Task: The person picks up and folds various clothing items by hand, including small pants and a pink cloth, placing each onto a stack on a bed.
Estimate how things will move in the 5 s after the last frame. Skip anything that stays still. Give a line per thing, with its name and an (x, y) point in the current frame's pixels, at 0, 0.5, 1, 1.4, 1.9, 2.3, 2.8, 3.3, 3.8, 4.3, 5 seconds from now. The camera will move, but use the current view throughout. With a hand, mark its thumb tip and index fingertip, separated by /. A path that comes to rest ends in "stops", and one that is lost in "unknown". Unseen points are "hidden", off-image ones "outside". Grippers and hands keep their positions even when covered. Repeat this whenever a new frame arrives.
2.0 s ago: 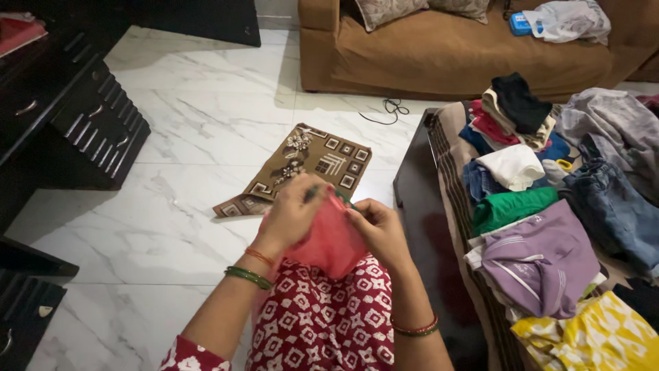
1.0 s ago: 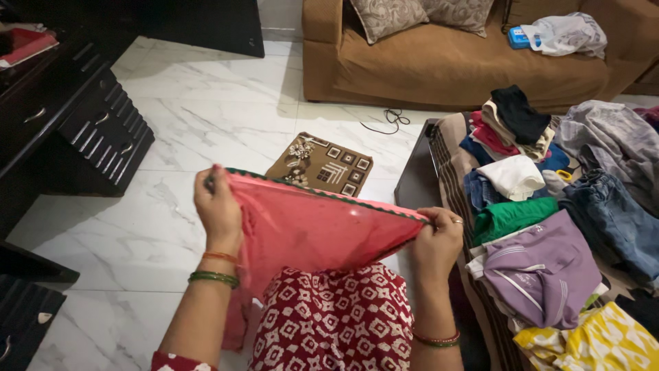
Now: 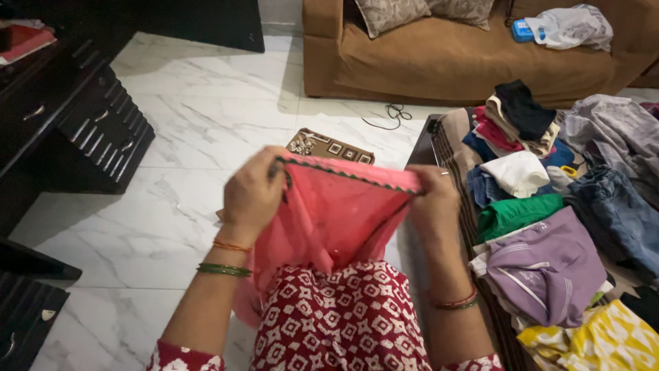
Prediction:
pink cloth with green trim: (327, 214) (331, 228) (345, 238) (304, 213) (274, 231) (325, 234) (309, 215) (331, 252) (308, 210) (304, 203) (289, 227)
left hand: (282, 164)/(286, 154) (279, 180)/(277, 178) (337, 205)/(341, 199) (205, 159)/(220, 154) (331, 198)/(336, 208) (326, 195)/(326, 195) (250, 157)/(259, 165) (349, 203)/(349, 195) (239, 143)/(240, 144) (202, 153)/(212, 146) (169, 151)/(179, 155)
right hand: (419, 187)/(412, 168) (453, 172)/(450, 159) (378, 200)/(369, 192) (449, 195)/(440, 179) (338, 209)/(336, 197) (356, 200)/(355, 192) (395, 187)/(390, 183) (352, 186)/(341, 176) (420, 178)/(409, 168) (456, 168)/(446, 148) (436, 185)/(427, 178)

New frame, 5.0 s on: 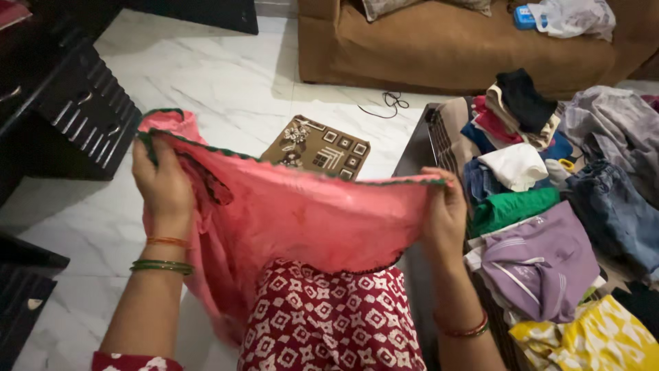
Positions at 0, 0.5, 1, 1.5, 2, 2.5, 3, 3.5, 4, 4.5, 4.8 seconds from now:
pink cloth with green trim: (283, 218) (264, 222) (257, 253) (256, 253) (258, 253) (260, 251) (258, 252) (303, 241) (298, 214) (294, 208) (293, 206)
left hand: (157, 136)/(168, 141) (335, 157)/(333, 140) (330, 243)/(328, 240) (313, 256)/(315, 252) (318, 258)/(321, 256) (325, 270)/(326, 263) (318, 256)/(321, 256) (292, 199)/(290, 192) (256, 138)/(260, 133) (268, 88)/(267, 75) (245, 66)/(244, 49)
right hand: (437, 179)/(428, 171) (403, 246)/(389, 238) (338, 259)/(333, 246) (323, 261)/(319, 256) (328, 269)/(323, 264) (327, 267)/(334, 252) (322, 268)/(324, 259) (341, 239)/(342, 238) (342, 221)/(333, 233) (324, 233)/(324, 229) (300, 244)/(308, 237)

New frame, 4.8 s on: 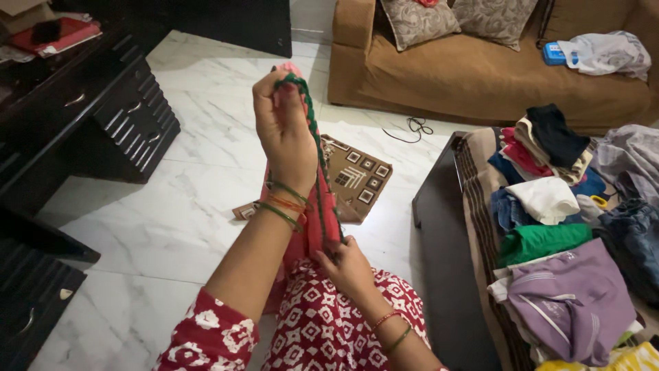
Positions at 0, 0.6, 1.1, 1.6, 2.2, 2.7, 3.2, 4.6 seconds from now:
pink cloth with green trim: (319, 216) (294, 200) (291, 195) (288, 155) (286, 154) (287, 199) (338, 165) (287, 217)
left hand: (291, 89)/(291, 75) (230, 81)/(235, 66) (213, 71)/(223, 53) (219, 84)/(229, 66) (206, 86)/(220, 65) (174, 77)/(186, 79) (165, 72)/(176, 68) (315, 109)/(317, 104)
right hand: (321, 256)/(328, 249) (323, 261)/(321, 249) (305, 255)/(297, 232) (297, 264)/(290, 235) (290, 290)/(293, 289) (393, 196)/(398, 201) (523, 119)/(517, 109) (311, 242)/(309, 240)

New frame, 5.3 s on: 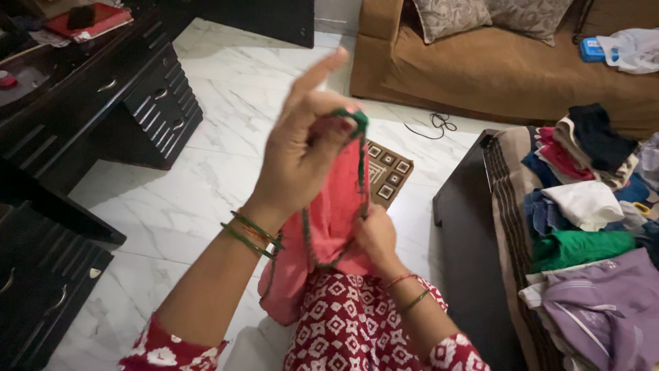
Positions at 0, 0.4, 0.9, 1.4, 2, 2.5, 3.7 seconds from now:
pink cloth with green trim: (327, 222) (312, 203) (320, 183) (308, 206) (325, 220) (287, 239) (255, 267)
left hand: (345, 122)/(346, 113) (194, 74)/(200, 79) (125, 79)/(134, 77) (130, 94)/(144, 101) (160, 131)/(166, 132) (108, 151)/(114, 152) (48, 188)/(49, 178)
right hand: (358, 213)/(359, 218) (436, 191)/(434, 188) (497, 135)/(489, 146) (458, 211)/(456, 210) (478, 187)/(472, 185) (441, 271)/(453, 270) (462, 293)/(446, 267)

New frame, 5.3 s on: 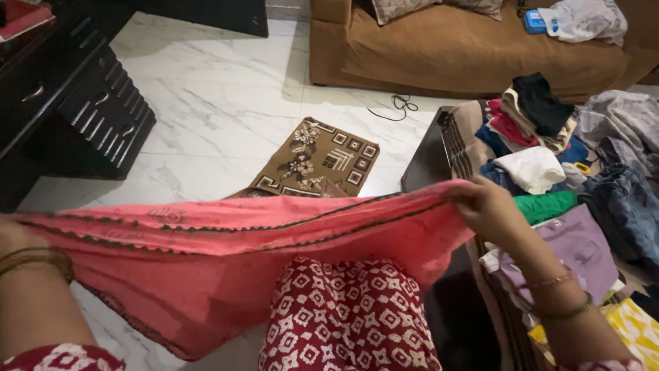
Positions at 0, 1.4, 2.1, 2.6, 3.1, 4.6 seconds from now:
pink cloth with green trim: (237, 263) (361, 237) (364, 235) (361, 248) (378, 241) (338, 210)
right hand: (457, 204)/(451, 194) (394, 200)/(407, 188) (416, 189)/(431, 179) (416, 200)/(433, 202) (413, 189)/(440, 191) (439, 137)/(435, 129)

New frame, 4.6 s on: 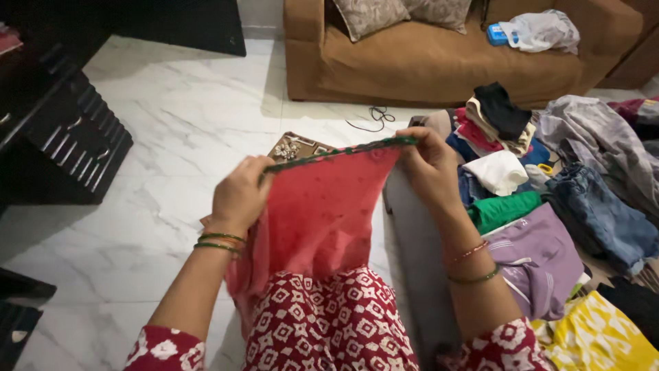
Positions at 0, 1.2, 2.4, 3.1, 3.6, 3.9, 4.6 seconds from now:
pink cloth with green trim: (314, 218) (271, 279) (267, 279) (279, 235) (281, 197) (274, 201) (280, 189)
left hand: (271, 172)/(271, 162) (318, 242)/(310, 229) (323, 249)/(321, 243) (232, 111)/(235, 108) (192, 79)/(194, 76) (183, 78)/(183, 73) (197, 50)/(210, 29)
right hand: (405, 142)/(400, 135) (335, 252)/(329, 242) (323, 252)/(330, 246) (310, 338)/(334, 323) (389, 209)/(390, 207) (376, 283)/(369, 279) (318, 264)/(340, 229)

